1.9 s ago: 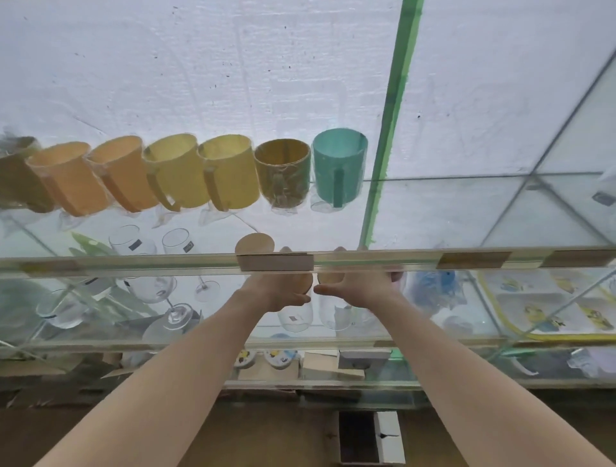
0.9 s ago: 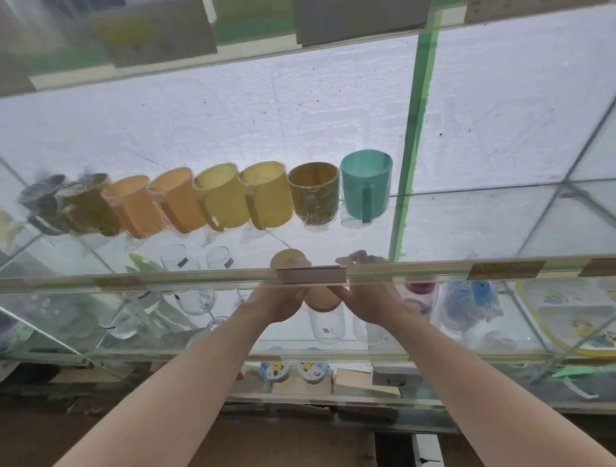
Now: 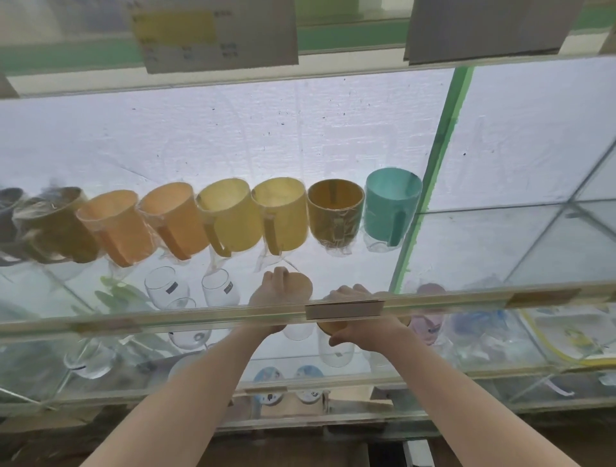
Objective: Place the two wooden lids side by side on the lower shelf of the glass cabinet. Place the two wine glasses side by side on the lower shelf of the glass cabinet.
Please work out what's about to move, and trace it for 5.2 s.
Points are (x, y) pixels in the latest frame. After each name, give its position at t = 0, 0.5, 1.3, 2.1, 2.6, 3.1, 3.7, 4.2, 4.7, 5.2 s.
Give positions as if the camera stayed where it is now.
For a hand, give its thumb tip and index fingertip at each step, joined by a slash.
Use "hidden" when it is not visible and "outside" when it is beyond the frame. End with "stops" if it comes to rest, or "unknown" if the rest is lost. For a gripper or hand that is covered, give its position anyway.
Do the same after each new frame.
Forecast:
glass jar with wooden lid: (295, 304) (295, 338) (297, 341) (297, 340) (298, 339) (299, 339) (293, 342) stops
left hand: (294, 307)/(285, 277) (298, 344)/(292, 302) (302, 348)/(292, 303) (306, 344)/(302, 299) unknown
right hand: (327, 338)/(332, 312) (332, 339)/(331, 304) (332, 342)/(331, 304) (367, 313)/(379, 319) unknown

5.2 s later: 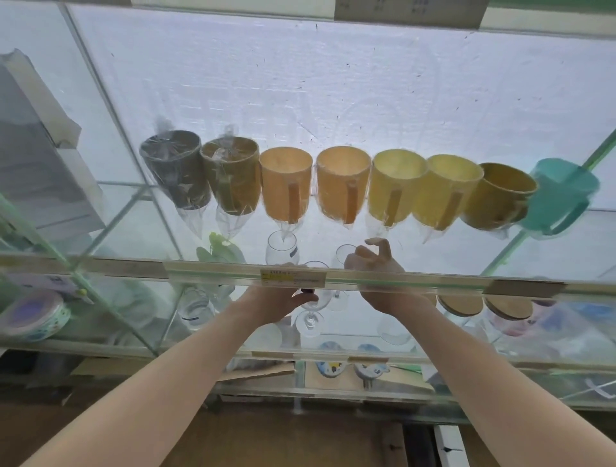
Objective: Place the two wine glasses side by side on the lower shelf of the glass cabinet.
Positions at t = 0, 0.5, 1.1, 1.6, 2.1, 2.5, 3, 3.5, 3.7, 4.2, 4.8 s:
wine glass with black label: (346, 266) (358, 286) (367, 299) (366, 301) stops
wine glass with black label: (314, 292) (317, 292) (332, 301) (334, 302) (335, 302) (335, 302) (337, 304) (340, 308) (340, 308) (324, 297) (324, 296)
left hand: (316, 294)/(305, 290) (318, 290)/(308, 290) (336, 293)/(322, 298) (339, 296)/(322, 298) (339, 296)/(324, 293) (341, 300)/(326, 294) (345, 304)/(330, 286) (323, 292)/(301, 269) (282, 297)/(260, 291) (292, 252)/(285, 243) (274, 271)/(276, 276)
right hand: (368, 267)/(349, 275) (359, 286)/(367, 287) (371, 292)/(382, 295) (372, 299)/(380, 294) (373, 300)/(383, 300) (372, 300)/(381, 298) (369, 303)/(378, 280) (355, 312)/(358, 271) (335, 315)/(335, 279) (326, 294)/(332, 290) (330, 295)/(334, 291)

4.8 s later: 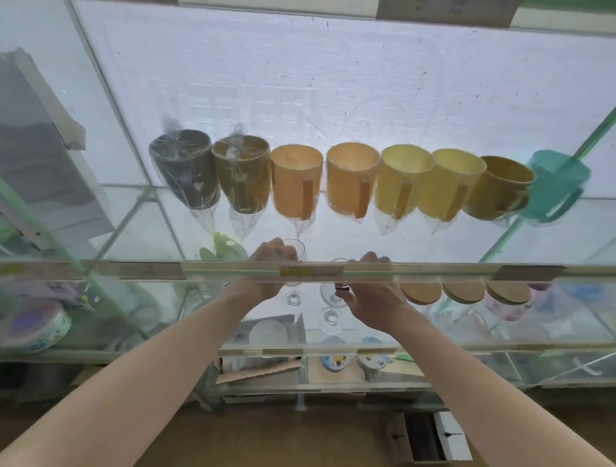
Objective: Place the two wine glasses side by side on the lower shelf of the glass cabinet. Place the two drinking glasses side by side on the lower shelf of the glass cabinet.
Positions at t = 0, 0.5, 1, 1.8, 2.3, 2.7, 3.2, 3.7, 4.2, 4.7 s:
wine glass with black label: (292, 264) (295, 297) stops
clear drinking glass: (223, 285) (223, 285) (223, 285) (223, 285) (223, 285) (223, 285) (223, 285) (223, 285) (230, 292) (238, 298)
left hand: (284, 268)/(287, 273) (297, 287)/(292, 290) (299, 288)/(296, 287) (299, 291)/(294, 292) (304, 293)/(301, 278) (307, 303)/(290, 273) (266, 356)/(252, 310) (199, 341)/(199, 315) (194, 336)/(206, 316) (197, 318)/(201, 321)
right hand: (342, 289)/(346, 285) (347, 286)/(349, 288) (345, 285)/(348, 290) (344, 288)/(344, 286) (367, 301)/(371, 266) (361, 323)/(364, 269) (293, 391)/(280, 338) (227, 345)/(222, 307) (238, 298)/(227, 295) (249, 312)/(235, 312)

